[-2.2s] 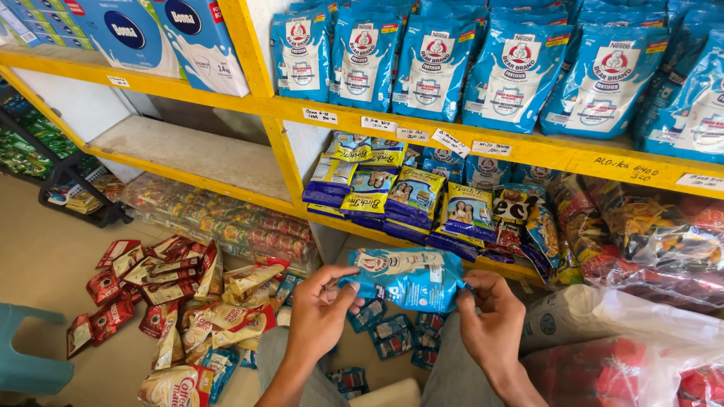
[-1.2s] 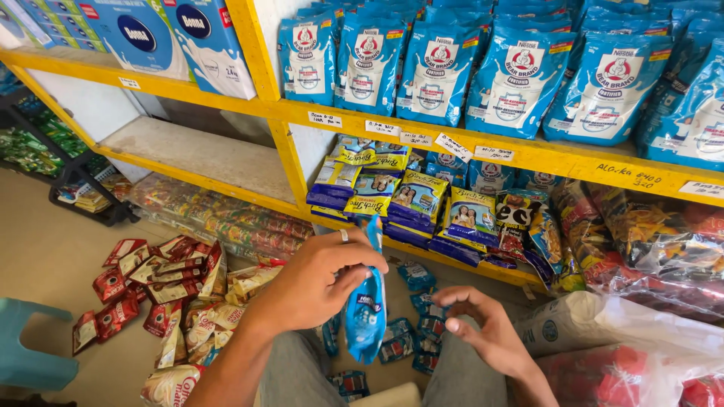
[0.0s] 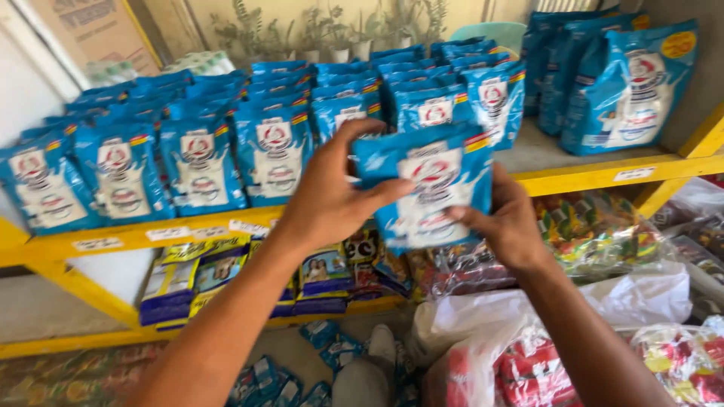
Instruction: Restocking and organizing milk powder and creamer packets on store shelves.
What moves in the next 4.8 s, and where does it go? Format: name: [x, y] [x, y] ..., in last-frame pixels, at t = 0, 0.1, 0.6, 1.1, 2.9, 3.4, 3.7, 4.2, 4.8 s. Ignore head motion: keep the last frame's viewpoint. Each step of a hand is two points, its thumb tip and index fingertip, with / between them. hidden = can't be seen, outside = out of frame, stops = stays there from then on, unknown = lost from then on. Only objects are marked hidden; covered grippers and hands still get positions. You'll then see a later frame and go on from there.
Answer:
blue Bear Brand milk powder packet: [428, 187] [478, 155] [533, 112] [505, 136] hidden hidden hidden hidden hidden
blue Bear Brand milk powder packet: [314, 398] [314, 398] [314, 398] [314, 398] [314, 398] [314, 398] outside [320, 392] [282, 394]
left hand: [406, 187]/[389, 141] [457, 159]/[445, 123] [524, 90]/[511, 60] [495, 109]/[510, 81] outside outside outside [321, 402]/[317, 400] [251, 394]/[253, 387]
right hand: [448, 217]/[453, 177] [491, 181]/[502, 147] [538, 122]/[543, 106] [492, 175]/[529, 114] outside/[293, 395] outside/[330, 388] outside/[330, 390] [318, 386]/[325, 387] [290, 382]/[272, 367]

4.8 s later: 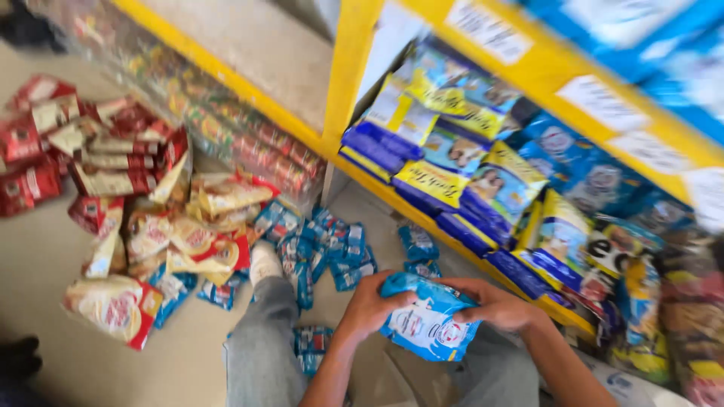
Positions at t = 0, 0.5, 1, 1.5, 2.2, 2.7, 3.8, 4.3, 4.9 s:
blue Bear Brand milk powder packet: [429, 318] outside outside outside hidden outside outside outside outside
left hand: [412, 297]/[408, 288] [449, 368]/[436, 318] outside outside outside outside outside outside outside
right hand: [458, 324]/[431, 285] [569, 348]/[542, 338] outside/[642, 384] outside outside outside outside outside [561, 399]/[518, 387]

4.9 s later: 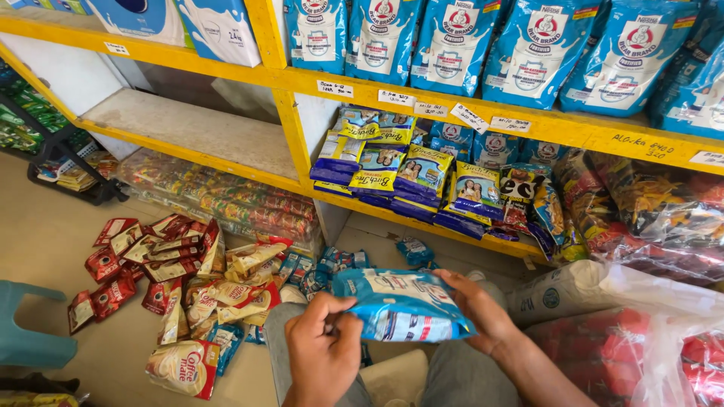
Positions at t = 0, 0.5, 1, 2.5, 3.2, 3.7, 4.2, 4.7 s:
blue Bear Brand milk powder packet: [402, 304] [389, 304] [390, 308] [400, 314] [412, 306] [423, 309] [404, 329] [432, 339]
left hand: [350, 311]/[350, 310] [351, 298]/[349, 299] [340, 320]/[337, 317] [374, 299]/[372, 283] [365, 284]/[358, 302] [383, 298]/[367, 313] [361, 293]/[361, 310] [364, 282]/[370, 254]
right hand: [447, 269]/[432, 278] [434, 298]/[424, 296] [445, 304]/[444, 303] [432, 273]/[439, 287] [442, 274]/[455, 293] [463, 264]/[463, 286] [434, 297]/[429, 304] [454, 277]/[425, 283]

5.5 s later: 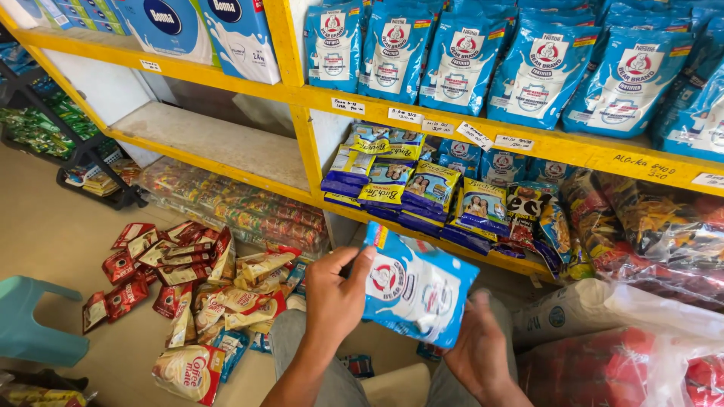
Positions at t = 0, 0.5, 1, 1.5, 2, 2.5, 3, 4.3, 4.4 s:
blue Bear Brand milk powder packet: [415, 285] [413, 291] [419, 296] [423, 280] [413, 288] [384, 292] [385, 289] outside outside
left hand: [374, 253]/[364, 268] [370, 280]/[367, 269] [361, 275]/[354, 271] [389, 323]/[381, 277] [391, 315]/[391, 291] [361, 294]/[360, 276] [354, 275]/[357, 255] outside outside
right hand: [484, 292]/[436, 287] [472, 290]/[455, 294] [494, 290]/[474, 286] [494, 276]/[475, 274] [429, 319]/[461, 264] [436, 309]/[437, 293] [431, 335]/[433, 310] outside outside

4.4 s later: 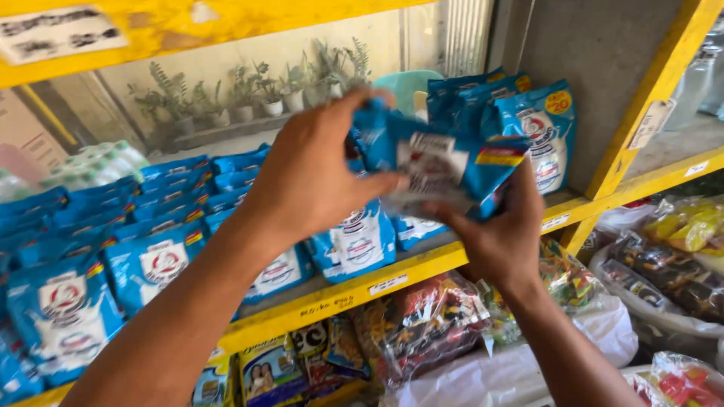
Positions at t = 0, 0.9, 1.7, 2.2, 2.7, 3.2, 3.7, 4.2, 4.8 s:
blue Bear Brand milk powder packet: [439, 167] [433, 129] [412, 147] [425, 89] [405, 72] [413, 100] [416, 120] [411, 85] [491, 165]
left hand: [397, 186]/[379, 109] [413, 89]/[421, 86] [390, 119]/[395, 114] [411, 57]/[394, 53] [382, 22]/[370, 22] [410, 66]/[400, 65] [416, 100]/[407, 80] [411, 56]/[398, 40] [482, 136]/[472, 113]
right hand: [420, 213]/[463, 161] [426, 154]/[455, 130] [416, 181]/[429, 164] [429, 158]/[464, 123] [427, 156]/[457, 120] [426, 161]/[446, 134] [423, 167]/[433, 153] [424, 168]/[426, 170] [516, 192]/[544, 166]

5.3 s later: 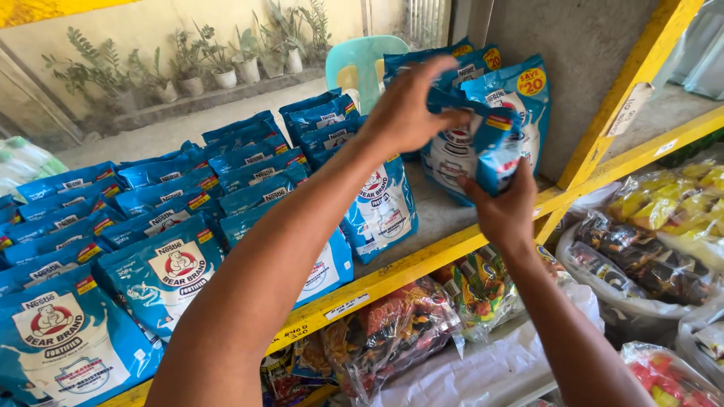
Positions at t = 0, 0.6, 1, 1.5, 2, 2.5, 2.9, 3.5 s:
blue Bear Brand milk powder packet: [473, 147] [397, 104] [399, 133] [394, 130] stops
left hand: [466, 120]/[452, 82] [386, 155]/[366, 120] [375, 116]/[361, 102] [375, 106]/[384, 93] [374, 106]/[377, 93] [374, 106]/[385, 93] [376, 98]/[373, 84] [375, 97]/[379, 81]
right hand: [457, 180]/[482, 154] [399, 137]/[424, 122] [397, 173]/[406, 145] [386, 163]/[397, 137] [394, 158]/[404, 140] [394, 158]/[407, 154] [391, 162]/[414, 143] [398, 163]/[405, 154]

